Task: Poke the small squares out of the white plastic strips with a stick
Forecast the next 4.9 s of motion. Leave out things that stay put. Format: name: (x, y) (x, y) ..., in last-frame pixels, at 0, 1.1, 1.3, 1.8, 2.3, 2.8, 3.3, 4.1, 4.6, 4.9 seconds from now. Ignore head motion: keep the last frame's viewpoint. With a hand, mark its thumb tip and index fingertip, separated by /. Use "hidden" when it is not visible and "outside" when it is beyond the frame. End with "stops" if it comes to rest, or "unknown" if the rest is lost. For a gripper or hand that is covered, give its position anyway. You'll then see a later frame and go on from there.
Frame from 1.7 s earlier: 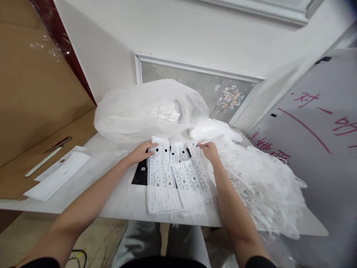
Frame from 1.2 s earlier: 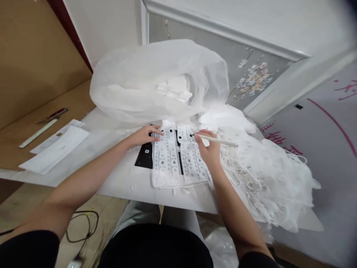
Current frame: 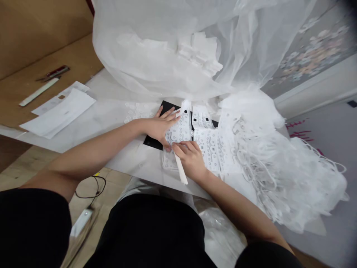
white stick with pointed tip: (180, 165) (211, 152) (207, 159) (200, 160) (197, 164) (237, 152) (198, 166) (186, 194) (219, 165) (217, 174)
left hand: (169, 147)/(183, 116) (175, 145)/(185, 116) (173, 148)/(185, 117) (172, 148)/(185, 118) (183, 154)/(190, 125) (182, 147)/(190, 134) (168, 160)/(187, 138) (170, 161)/(187, 136) (173, 163)/(188, 136) (183, 160)/(194, 132)
right hand: (174, 151)/(170, 149) (192, 149)/(189, 148) (190, 151)/(186, 150) (192, 147)/(186, 144) (190, 150)/(182, 146) (215, 141)/(211, 137) (178, 166)/(173, 166) (175, 173)/(166, 171) (198, 162)/(193, 159) (193, 170)/(189, 166)

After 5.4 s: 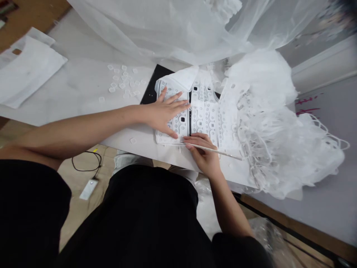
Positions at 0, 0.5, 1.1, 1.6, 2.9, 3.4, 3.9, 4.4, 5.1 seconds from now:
white stick with pointed tip: (212, 150) (196, 169) (207, 143) (242, 144) (229, 105) (238, 104) (235, 100) (231, 99) (235, 99)
sheet of white plastic strips: (192, 112) (192, 112) (193, 111) (195, 113) (194, 113) (198, 113) stops
left hand: (179, 134)/(192, 104) (178, 138)/(194, 106) (178, 139)/(193, 106) (172, 140)/(192, 108) (186, 127)/(185, 130) (182, 144)/(179, 148) (182, 146)/(178, 149) (187, 146)/(177, 152) (187, 152)/(179, 151)
right hand: (188, 144)/(183, 141) (184, 148)/(176, 140) (193, 134)/(187, 129) (222, 133)/(214, 129) (216, 103)/(208, 108) (216, 103)/(207, 106) (212, 100)/(208, 104) (212, 97)/(204, 102) (216, 98)/(210, 99)

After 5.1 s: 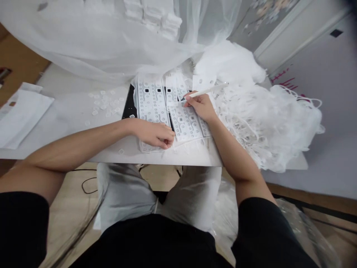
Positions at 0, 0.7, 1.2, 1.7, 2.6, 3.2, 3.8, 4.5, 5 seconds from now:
white stick with pointed tip: (203, 92) (203, 92) (202, 91) (198, 93) (196, 95) (188, 108) (184, 105) (198, 99) (194, 102)
left hand: (170, 149)/(164, 150) (173, 144)/(173, 144) (178, 127)/(178, 126) (174, 115)/(173, 102) (172, 116)/(172, 110) (173, 117)/(175, 111) (175, 120)/(177, 112) (172, 121)/(175, 111) unknown
right hand: (186, 95)/(184, 98) (185, 96)/(183, 98) (185, 97)/(182, 99) (185, 98)/(184, 106) (180, 99)/(178, 102) (179, 105)/(173, 106) (184, 102)/(177, 101) (191, 97)/(188, 99) (189, 102)/(184, 103)

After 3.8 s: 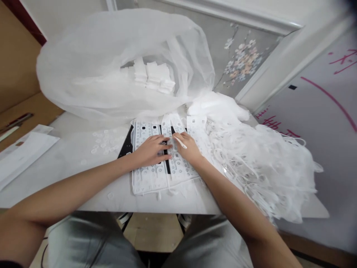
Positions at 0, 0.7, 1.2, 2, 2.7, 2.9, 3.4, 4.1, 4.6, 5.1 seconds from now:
white stick with pointed tip: (180, 141) (192, 136) (189, 139) (196, 149) (194, 159) (196, 153) (199, 152) (211, 153) (222, 148) (203, 174)
right hand: (179, 139)/(173, 138) (186, 134)/(183, 136) (184, 139)/(180, 139) (181, 154)/(179, 153) (179, 158)/(175, 157) (181, 156)/(177, 156) (192, 148)/(187, 144) (194, 153)/(191, 152) (209, 144)/(205, 140) (187, 177)/(183, 175)

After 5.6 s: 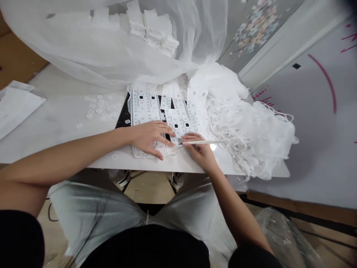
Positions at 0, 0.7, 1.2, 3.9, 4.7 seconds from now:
white stick with pointed tip: (202, 142) (199, 149) (216, 138) (224, 150) (227, 160)
sheet of white plastic strips: (168, 123) (168, 123) (168, 122) (171, 124) (164, 137)
right hand: (185, 144)/(181, 142) (188, 140)/(182, 137) (198, 140)/(194, 140) (207, 151)/(201, 149) (210, 162)/(203, 165)

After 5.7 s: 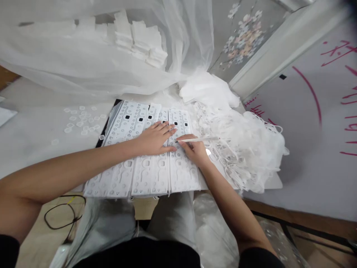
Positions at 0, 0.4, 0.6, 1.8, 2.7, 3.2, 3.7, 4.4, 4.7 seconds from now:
white stick with pointed tip: (196, 140) (190, 149) (213, 137) (199, 143) (212, 140) (202, 145) (198, 147) (195, 148) (217, 144)
left hand: (177, 149)/(178, 129) (177, 151)/(178, 128) (176, 152)/(177, 128) (177, 152)/(177, 128) (176, 156)/(180, 128) (174, 151)/(178, 128) (173, 150)/(178, 132) (176, 155)/(177, 131) (175, 156)/(177, 132)
right hand: (180, 141)/(176, 140) (185, 140)/(180, 136) (197, 133)/(191, 134) (191, 140)/(188, 137) (194, 138)/(189, 137) (183, 146)/(179, 144) (182, 147)/(178, 144) (190, 140)/(186, 136) (203, 139)/(199, 138)

